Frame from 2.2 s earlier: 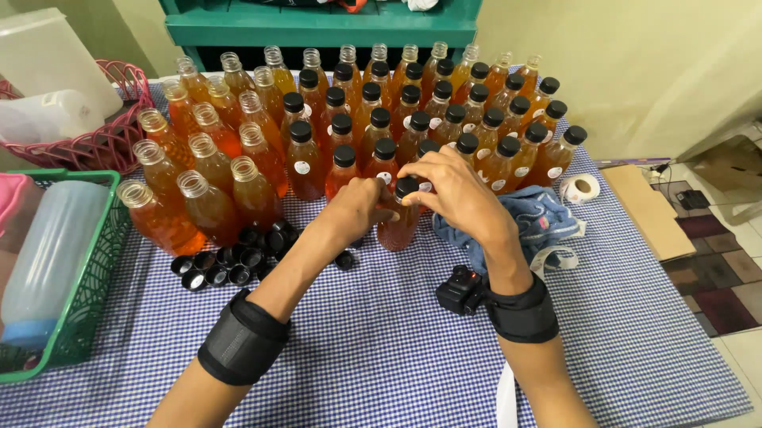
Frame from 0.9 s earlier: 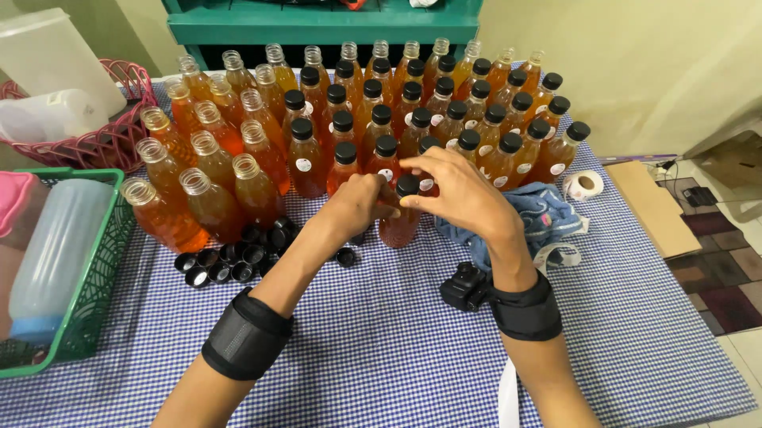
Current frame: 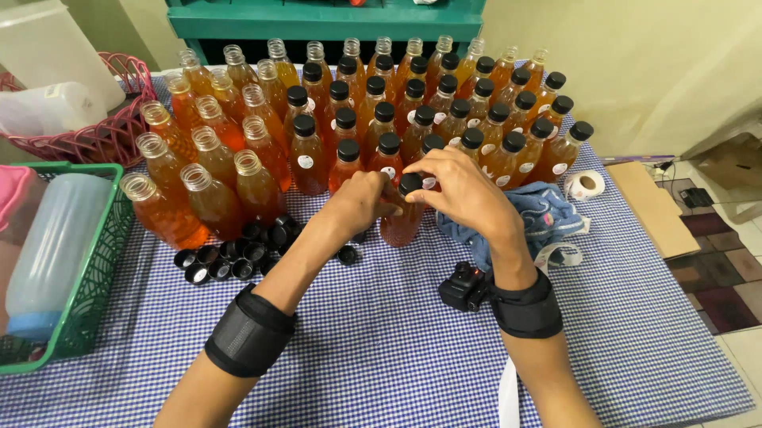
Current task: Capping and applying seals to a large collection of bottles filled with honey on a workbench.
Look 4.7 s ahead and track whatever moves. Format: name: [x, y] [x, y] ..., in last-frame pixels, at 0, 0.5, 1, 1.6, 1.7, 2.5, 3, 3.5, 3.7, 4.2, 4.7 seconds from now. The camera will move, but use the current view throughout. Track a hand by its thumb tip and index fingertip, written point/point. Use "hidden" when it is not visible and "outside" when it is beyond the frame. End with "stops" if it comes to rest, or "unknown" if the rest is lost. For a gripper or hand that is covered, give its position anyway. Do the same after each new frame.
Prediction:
white sticker backing strip: [508, 386] [508, 386] [508, 386] [508, 386] [514, 345] [499, 331] [493, 325] [484, 327] stops
left hand: [395, 212]/[393, 196] [396, 210]/[392, 194] [395, 217]/[384, 204] [511, 287]/[498, 264] [519, 286]/[507, 266] [528, 282]/[517, 276] [524, 269]/[517, 270] [525, 276]/[513, 276] [524, 279]/[512, 273] [523, 274]/[514, 268] [519, 282]/[515, 271]
right hand: [407, 201]/[408, 172] [407, 200]/[410, 172] [440, 194]/[437, 141] [570, 295]/[566, 272] [565, 299]/[563, 276] [553, 291]/[550, 271] [547, 282]/[547, 258] [549, 275]/[549, 264] [549, 272]/[548, 255] [540, 271]/[545, 256] [539, 273]/[543, 260]

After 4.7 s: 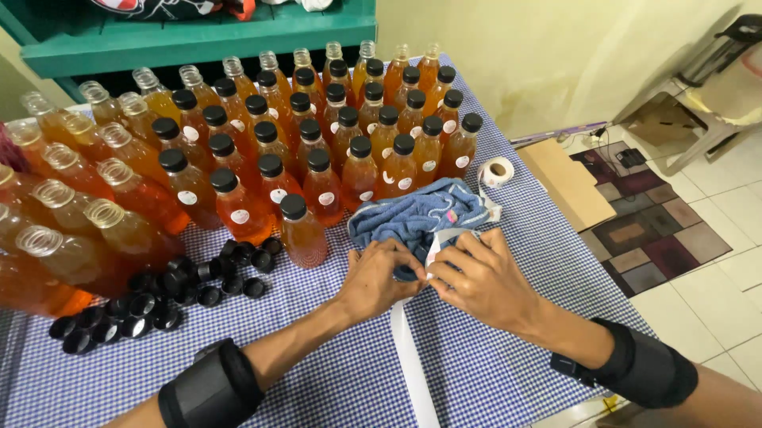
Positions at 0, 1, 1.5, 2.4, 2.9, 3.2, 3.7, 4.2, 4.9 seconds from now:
white sticker backing strip: [404, 338] [415, 339] [416, 340] [405, 348] [388, 401] stops
small round white sticker: hidden [433, 271] [438, 275] [410, 280] [392, 284] [320, 288] [277, 283] [267, 271] [286, 267]
left hand: [424, 291]/[420, 280] [428, 283]/[422, 273] [430, 289]/[429, 278] [420, 290]/[412, 280] [384, 284]/[384, 287] [325, 290]/[323, 283] [285, 297]/[267, 283] [268, 283]/[264, 263] [294, 278]/[285, 264]
right hand: [435, 282]/[435, 268] [440, 276]/[443, 267] [446, 280]/[445, 269] [460, 276]/[466, 270] [401, 303]/[402, 290] [333, 303]/[326, 289] [250, 241]/[250, 225] [265, 264]/[265, 248] [285, 262]/[287, 248]

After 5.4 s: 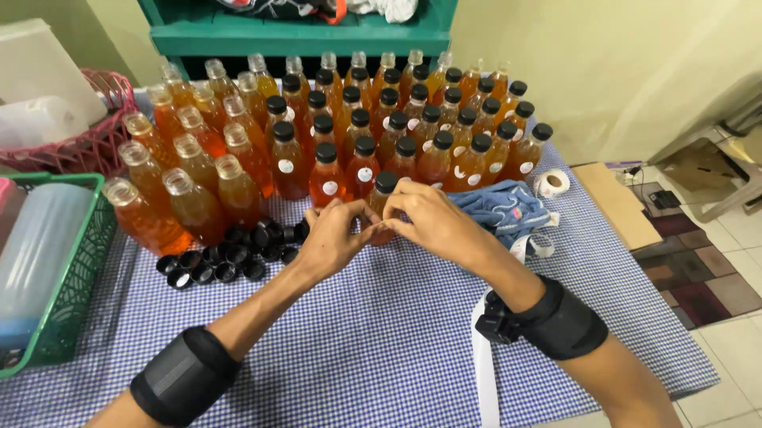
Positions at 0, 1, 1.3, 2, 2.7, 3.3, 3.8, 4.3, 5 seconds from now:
blue cloth: [502, 212] [502, 212] [502, 212] [502, 212] [502, 212] [494, 229] [494, 227] [472, 233] [470, 230]
left hand: [384, 231]/[375, 228] [370, 227]/[367, 184] [373, 226]/[371, 189] [380, 227]/[367, 198] [378, 222]/[367, 193] [397, 195]/[388, 179] [389, 185]/[386, 173] [391, 194]/[386, 176] [389, 195]/[378, 180]
right hand: [388, 226]/[390, 216] [401, 228]/[404, 223] [399, 229]/[399, 225] [395, 225]/[396, 219] [396, 223]/[409, 214] [439, 235]/[436, 212] [439, 224]/[443, 221] [420, 207]/[418, 194] [412, 206]/[412, 195]

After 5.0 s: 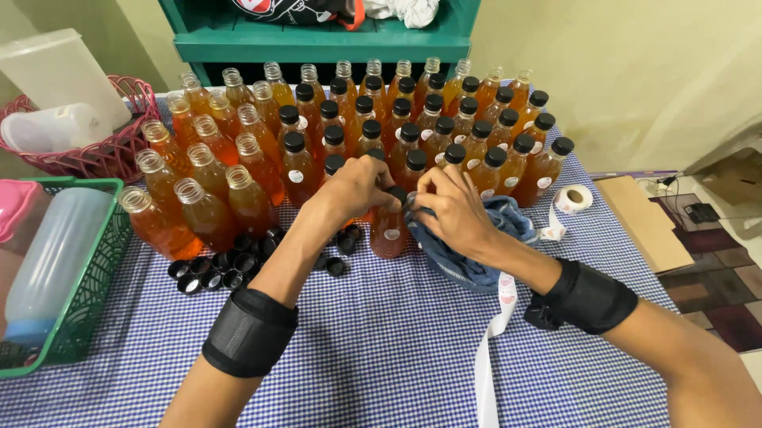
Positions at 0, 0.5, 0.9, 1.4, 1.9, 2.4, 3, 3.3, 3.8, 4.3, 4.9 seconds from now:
honey bottle with black cap: [388, 229] [390, 230] [390, 231] [390, 231] [390, 230] [389, 233] [389, 228] [388, 230] [388, 232] [383, 234] [282, 209]
black screw cap: [396, 195] [397, 197] [398, 197] [397, 197] [397, 195] [397, 198] [395, 194] [394, 196] [390, 199] [386, 205] [285, 171]
small round white sticker: [392, 234] [392, 234] [392, 234] [392, 234] [392, 234] [392, 234] [392, 234] [392, 234] [392, 234] [383, 242] [283, 218]
blue cloth: [474, 247] [472, 253] [473, 251] [468, 254] [468, 253] [467, 255] [467, 257] [460, 259] stops
left hand: [393, 207]/[384, 191] [395, 210]/[383, 191] [395, 212]/[383, 192] [394, 211]/[384, 191] [393, 210]/[384, 189] [393, 212]/[383, 192] [391, 207]/[384, 191] [390, 208]/[383, 188] [389, 213]/[370, 190] [372, 216]/[366, 192] [276, 191]/[265, 152]
right hand: [417, 219]/[417, 208] [425, 225]/[422, 213] [418, 218]/[419, 209] [424, 230]/[425, 221] [419, 224]/[417, 210] [420, 223]/[422, 214] [426, 246]/[429, 243] [447, 244]/[448, 234] [412, 222]/[404, 183] [397, 219]/[399, 191] [300, 189]/[294, 154]

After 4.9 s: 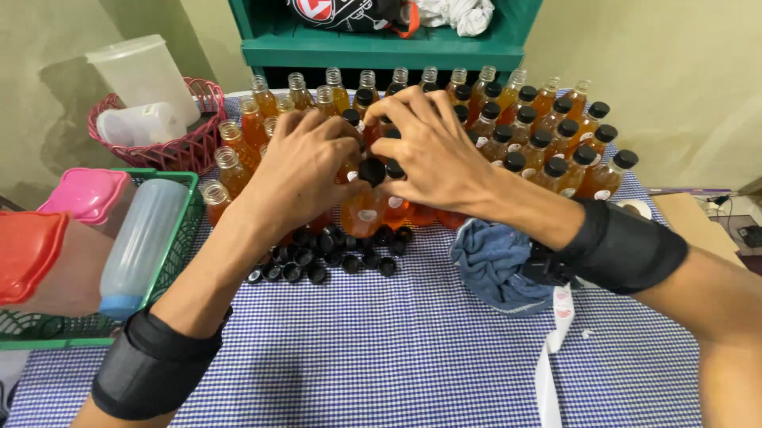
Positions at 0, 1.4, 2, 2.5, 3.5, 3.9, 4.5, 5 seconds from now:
black screw cap: [371, 171] [356, 171] stops
open honey bottle: [332, 116] [332, 116] [332, 116] [332, 116] [342, 64] [384, 51] [447, 224] [443, 244]
left hand: [363, 189]/[356, 152] [290, 124]/[279, 106] [291, 120]/[283, 86] [301, 91]/[288, 66] [309, 83]/[297, 58] [371, 74]/[356, 29] [442, 228]/[434, 193] [429, 249]/[436, 220]
right hand: [386, 189]/[384, 155] [356, 139]/[355, 105] [348, 108]/[331, 81] [358, 85]/[337, 75] [359, 33]/[356, 17] [397, 1]/outside [454, 189]/[480, 172] [443, 225]/[478, 212]

